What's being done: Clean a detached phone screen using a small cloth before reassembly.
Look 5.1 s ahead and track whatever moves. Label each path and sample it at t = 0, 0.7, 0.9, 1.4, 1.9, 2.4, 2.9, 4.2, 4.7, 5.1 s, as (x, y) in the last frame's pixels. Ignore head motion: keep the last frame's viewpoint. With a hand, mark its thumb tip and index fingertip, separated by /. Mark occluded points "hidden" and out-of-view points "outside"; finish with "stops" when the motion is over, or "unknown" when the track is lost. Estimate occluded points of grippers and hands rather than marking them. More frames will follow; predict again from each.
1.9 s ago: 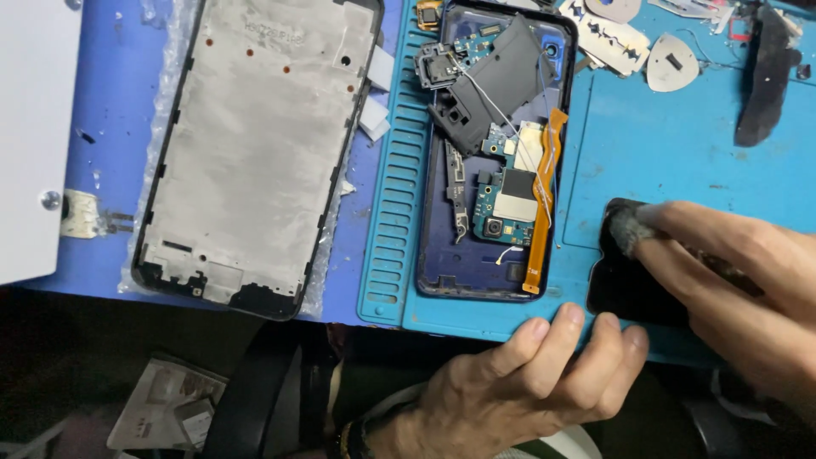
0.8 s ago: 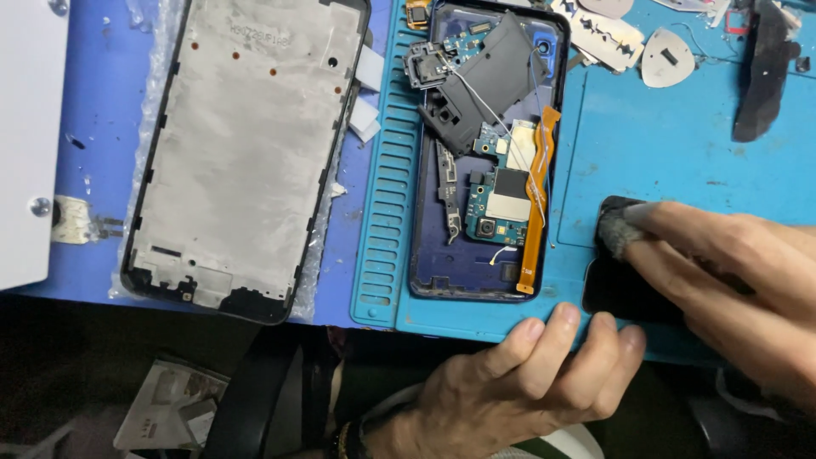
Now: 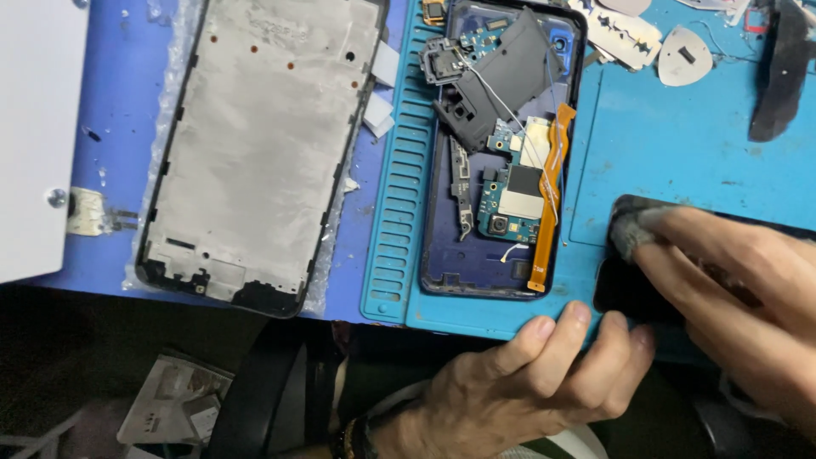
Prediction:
right hand: (670, 293)/(639, 259) (671, 292)/(637, 253) (682, 298)/(643, 258) (674, 276)/(632, 241) (683, 293)/(638, 257) (682, 282)/(655, 253) (677, 308)/(630, 268) (679, 290)/(643, 268) (666, 288)/(628, 256) (656, 300)/(631, 267)

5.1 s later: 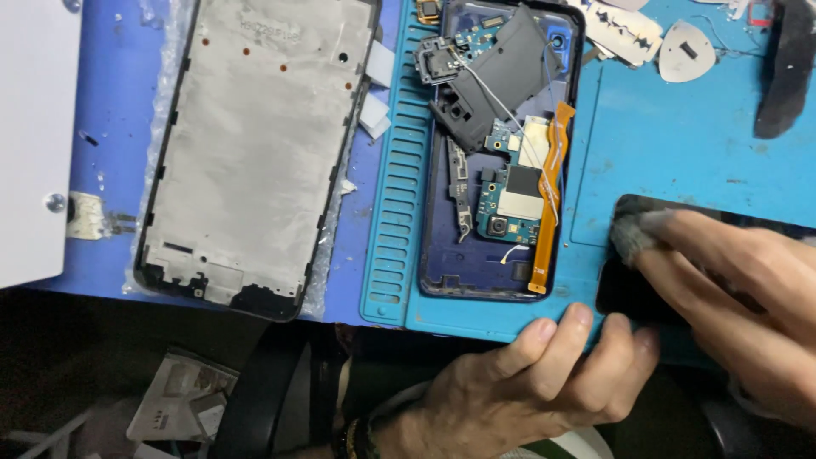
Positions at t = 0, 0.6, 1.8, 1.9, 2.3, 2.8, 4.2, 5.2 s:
grey cleaning cloth: (632, 235) (628, 234) (633, 254) (630, 207) (632, 252) (622, 247) (636, 265) (633, 272)
left hand: (628, 337)/(644, 328) (624, 333)/(645, 328) (620, 333)/(653, 327) (615, 335)/(654, 331) (617, 340)/(657, 332) (621, 343)/(654, 332) (599, 334)/(646, 352) (594, 326)/(632, 356)
right hand: (665, 296)/(639, 262) (670, 304)/(631, 265) (681, 314)/(636, 281) (671, 256)/(632, 224) (692, 315)/(638, 274) (677, 312)/(626, 266) (673, 314)/(638, 280) (664, 321)/(626, 282)

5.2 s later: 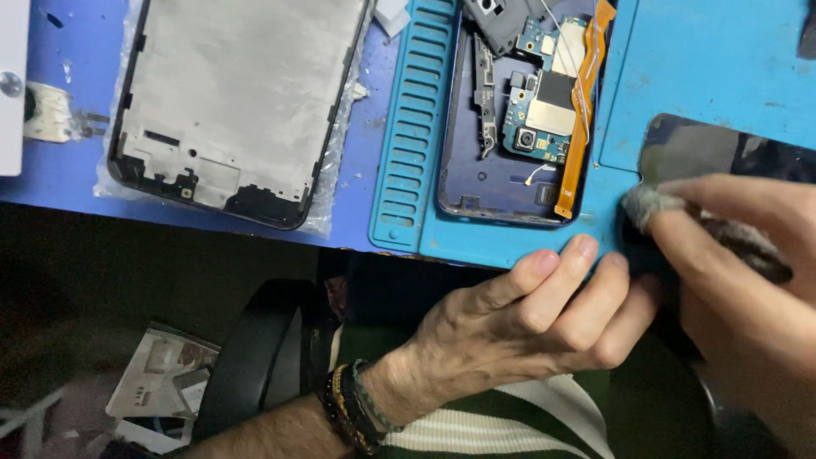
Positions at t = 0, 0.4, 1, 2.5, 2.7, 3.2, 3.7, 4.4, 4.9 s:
grey cleaning cloth: (648, 204) (642, 235) (649, 204) (643, 198) (643, 229) (640, 210) (642, 204) (646, 220) (646, 244)
right hand: (676, 256)/(641, 213) (676, 298)/(646, 251) (660, 251)/(650, 215) (661, 232)/(646, 202) (669, 275)/(642, 237) (673, 245)/(641, 214) (663, 226)/(644, 212) (648, 246)/(639, 233) (679, 294)/(646, 256)

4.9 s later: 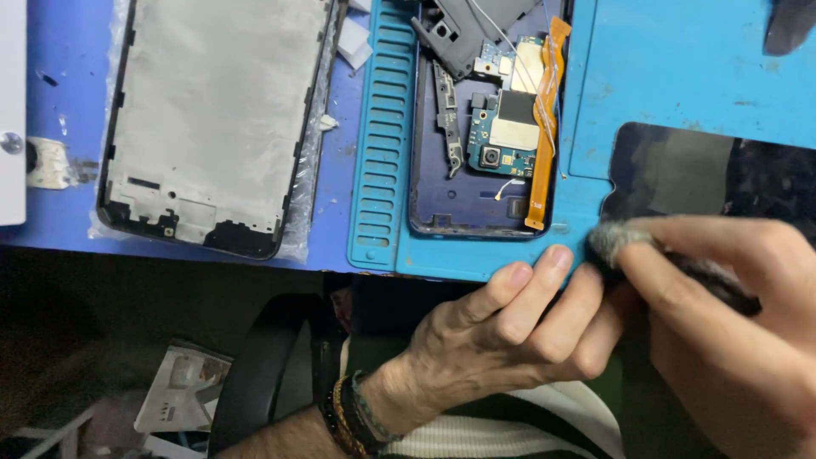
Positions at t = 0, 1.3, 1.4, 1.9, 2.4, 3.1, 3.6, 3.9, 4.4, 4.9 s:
grey cleaning cloth: (617, 241) (636, 262) (615, 255) (615, 255) (696, 290) (651, 292) (647, 286) (680, 302) (676, 280) (649, 265)
left hand: (583, 274)/(611, 293) (584, 276)/(584, 302) (578, 274)/(584, 304) (574, 274)/(586, 310) (584, 294)/(597, 312) (588, 303)/(598, 333) (584, 307)/(595, 334) (583, 316)/(594, 339) (586, 316)/(595, 327) (587, 310)/(599, 337)
right hand: (653, 289)/(614, 253) (658, 328)/(629, 286) (670, 330)/(615, 285) (642, 323)/(603, 280) (697, 324)/(682, 294) (658, 332)/(640, 280) (663, 334)/(643, 300) (683, 319)/(662, 302) (677, 316)/(666, 279) (647, 302)/(651, 265)

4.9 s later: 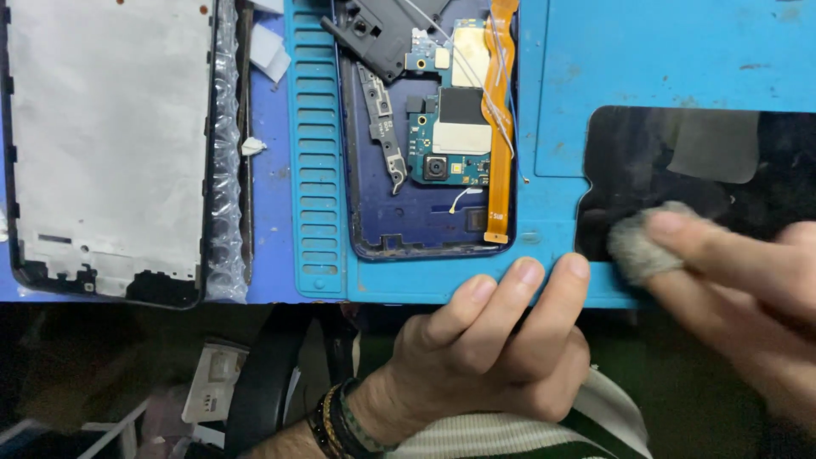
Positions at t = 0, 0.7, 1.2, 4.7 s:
grey cleaning cloth: (645, 245) (606, 240) (610, 251) (788, 292)
left hand: (565, 305)/(570, 339) (571, 304)/(573, 338) (565, 310)/(564, 336) (657, 363)/(675, 345)
right hand: (645, 286)/(647, 245) (649, 324)/(623, 275) (649, 298)/(618, 272) (781, 352)/(793, 283)

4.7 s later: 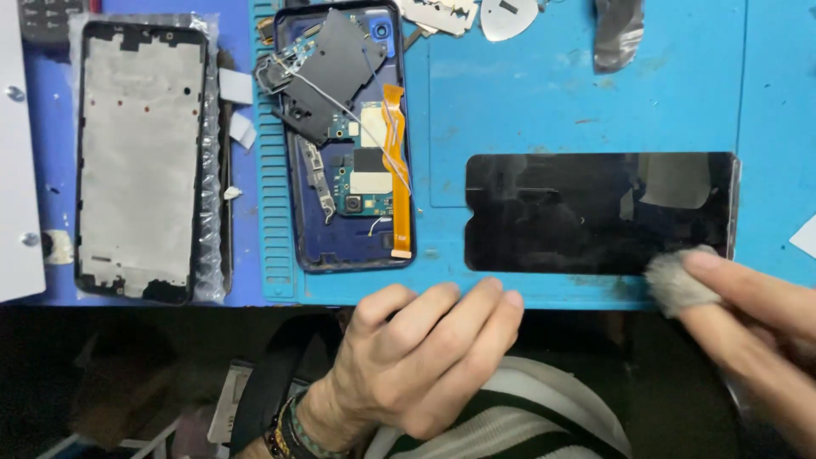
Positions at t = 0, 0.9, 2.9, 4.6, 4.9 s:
grey cleaning cloth: (681, 280) (587, 269) hidden hidden outside
left hand: (515, 317)/(519, 300) (494, 307)/(502, 301) (532, 324)/(550, 328) (596, 265)/(673, 97) (602, 276)/(737, 111)
right hand: (677, 333)/(686, 273) (602, 295)/(570, 284) unknown

